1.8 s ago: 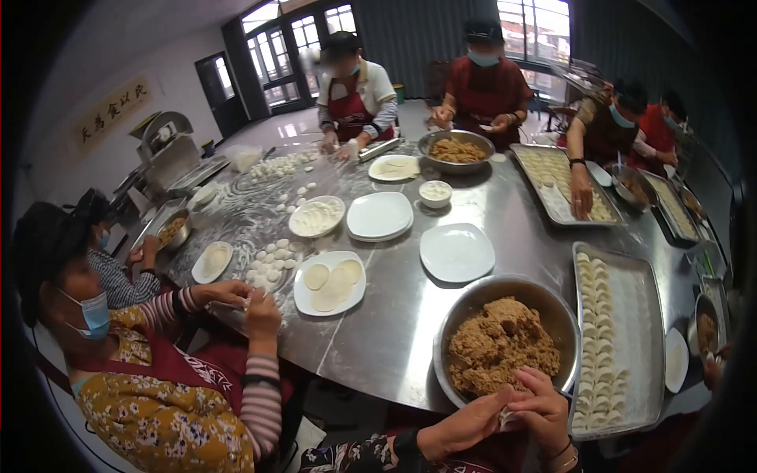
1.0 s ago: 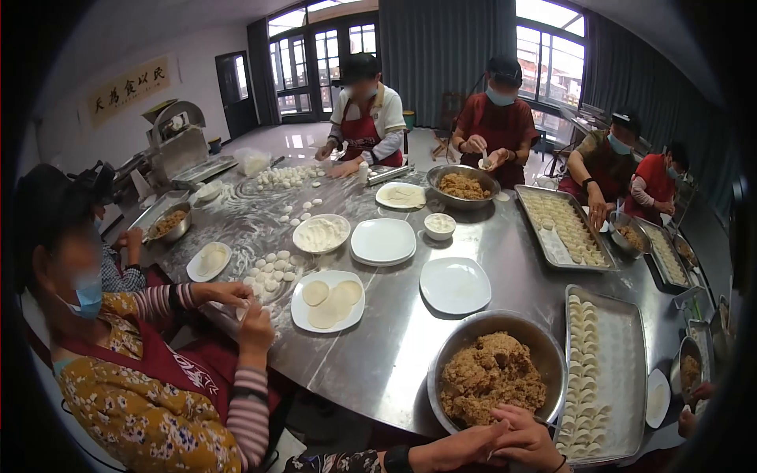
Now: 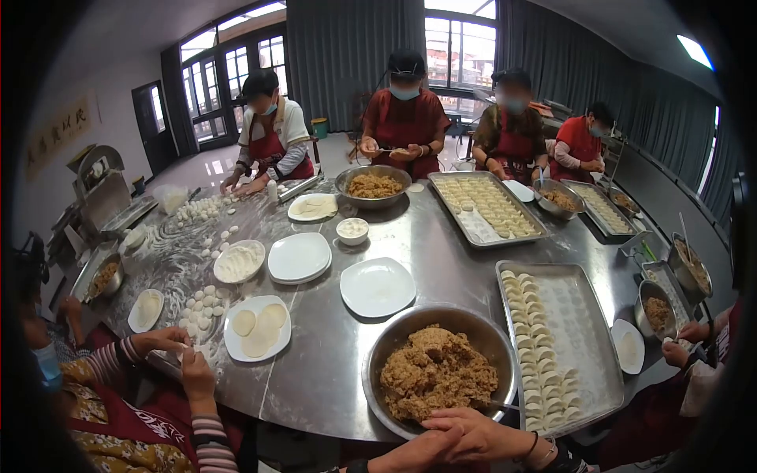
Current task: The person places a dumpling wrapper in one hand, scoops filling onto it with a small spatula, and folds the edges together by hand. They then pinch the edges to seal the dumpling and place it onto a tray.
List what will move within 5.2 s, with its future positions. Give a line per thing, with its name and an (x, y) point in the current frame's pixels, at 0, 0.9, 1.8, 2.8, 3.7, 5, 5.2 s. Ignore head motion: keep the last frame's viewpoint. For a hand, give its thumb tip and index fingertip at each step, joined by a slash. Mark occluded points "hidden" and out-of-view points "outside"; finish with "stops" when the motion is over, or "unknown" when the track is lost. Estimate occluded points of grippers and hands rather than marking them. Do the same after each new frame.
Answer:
folded dumpling: hidden (459, 448) (467, 430) (481, 435) (560, 388) (561, 360) (562, 365)
left hand: (462, 426)/(481, 439) (466, 424)/(492, 423) (457, 414)/(481, 404) (470, 416)/(496, 409) (467, 419)/(487, 408) (308, 397)/(329, 384) (300, 395)/(319, 383)
right hand: (448, 460)/(439, 456) (468, 441)/(463, 438) (477, 420)/(472, 411) (485, 443)/(489, 421) (576, 386)/(572, 374) (565, 357)/(560, 350) (568, 359)/(562, 355)

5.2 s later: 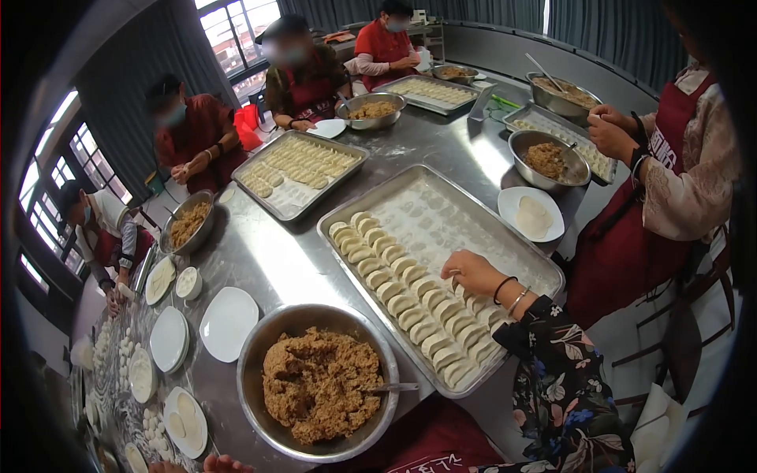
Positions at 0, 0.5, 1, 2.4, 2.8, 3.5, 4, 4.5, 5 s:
round dumpling wrapper: (176, 425) (176, 425) (176, 425) (181, 419) (187, 424) (178, 416) (236, 434) (261, 449) (255, 446)
small metal spatula: (393, 388) (393, 388) (393, 388) (393, 388) (393, 388) (393, 388) (394, 392) (371, 399) (359, 369)
left hand: outside/(212, 459) outside/(212, 455) (192, 467)/(199, 456) (176, 416)/(171, 411) (178, 416)/(176, 411) (168, 420)/(168, 417) (228, 441)/(226, 431) (254, 453)/(248, 434) (236, 459)/(244, 437)
right hand: (456, 276)/(445, 277) (455, 281)/(444, 279) (458, 277)/(455, 270) (429, 421)/(416, 415) (425, 434)/(413, 428) (442, 430)/(432, 423) (401, 411)/(397, 385) (366, 406)/(363, 402) (368, 372)/(361, 367)

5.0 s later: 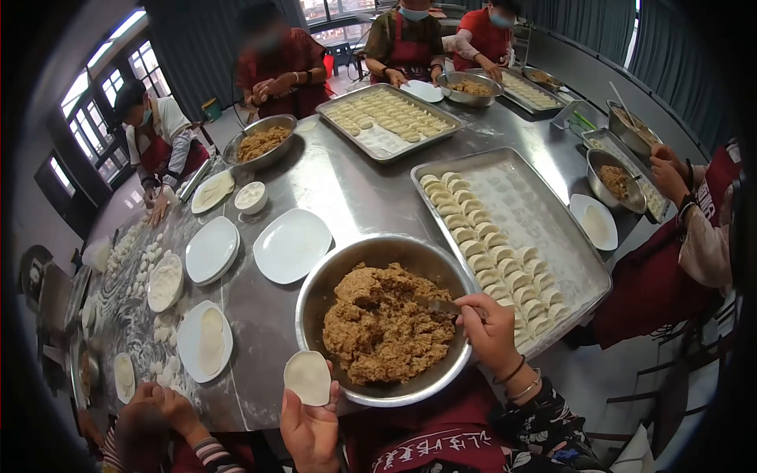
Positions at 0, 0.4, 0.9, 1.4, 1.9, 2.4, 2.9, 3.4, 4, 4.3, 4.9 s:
round dumpling wrapper: (307, 377) (319, 377) (324, 378) (352, 364) (380, 350) (296, 368) (300, 370) (317, 367) (348, 350) (320, 353) (294, 374)
small metal spatula: (450, 309) (444, 313) (444, 318) (435, 325) (416, 373) (435, 305) (406, 315) (417, 306) (387, 364) (400, 371) (442, 325)
left hand: (284, 389)/(297, 364) (291, 390)/(309, 364) (294, 390)/(318, 364) (306, 374)/(348, 344) (326, 360)/(373, 328) (256, 383)/(289, 352) (264, 385)/(293, 355) (276, 382)/(306, 352) (298, 363)/(345, 328) (277, 368)/(321, 333) (258, 388)/(286, 358)
right hand: (467, 309)/(460, 304) (457, 311)/(448, 308) (459, 311)/(452, 311) (481, 330)/(467, 324) (462, 409)/(444, 405) (458, 314)/(450, 306) (437, 325)/(428, 316) (448, 298)/(435, 298) (435, 399)/(412, 390) (452, 401)/(435, 394) (469, 324)/(460, 320)

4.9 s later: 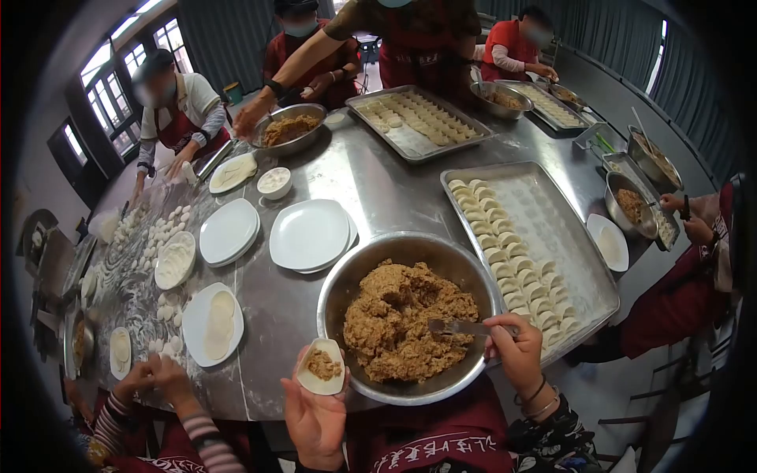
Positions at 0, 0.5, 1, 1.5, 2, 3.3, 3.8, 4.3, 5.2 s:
round dumpling wrapper: (321, 367) (324, 369) (325, 370) (371, 360) (394, 362) (403, 368) (439, 383) (421, 381) (310, 373)
small metal spatula: (466, 328) (464, 332) (458, 327) (449, 338) (429, 387) (473, 357) (480, 374) (488, 348) (487, 329)
left hand: (279, 379)/(309, 349) (283, 381)/(310, 350) (283, 382)/(311, 353) (326, 370)/(357, 339) (344, 369)/(386, 338) (349, 372)/(391, 345) (390, 375)/(435, 362) (382, 376)/(418, 359) (266, 388)/(293, 357)
right hand: (495, 328)/(487, 323) (495, 332)/(487, 327) (484, 324)/(477, 323) (502, 355)/(494, 344) (473, 419)/(460, 416) (532, 347)/(520, 345) (532, 351)/(520, 352) (538, 324)/(525, 327) (507, 334)/(501, 329)

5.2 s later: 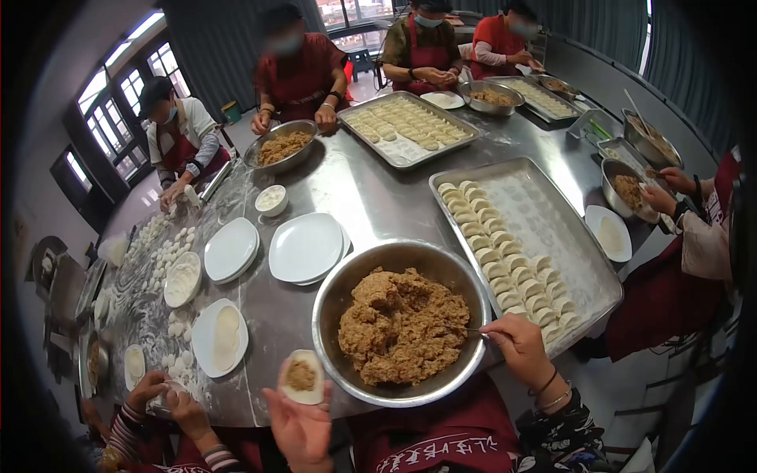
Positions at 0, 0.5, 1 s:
round dumpling wrapper: (302, 377) (411, 386) (422, 391)
left hand: (261, 391)/(286, 363) (367, 383)/(408, 362) (387, 386)/(423, 370)
right hand: (493, 335)/(486, 329) (468, 383)/(467, 372) (434, 417)/(438, 413)

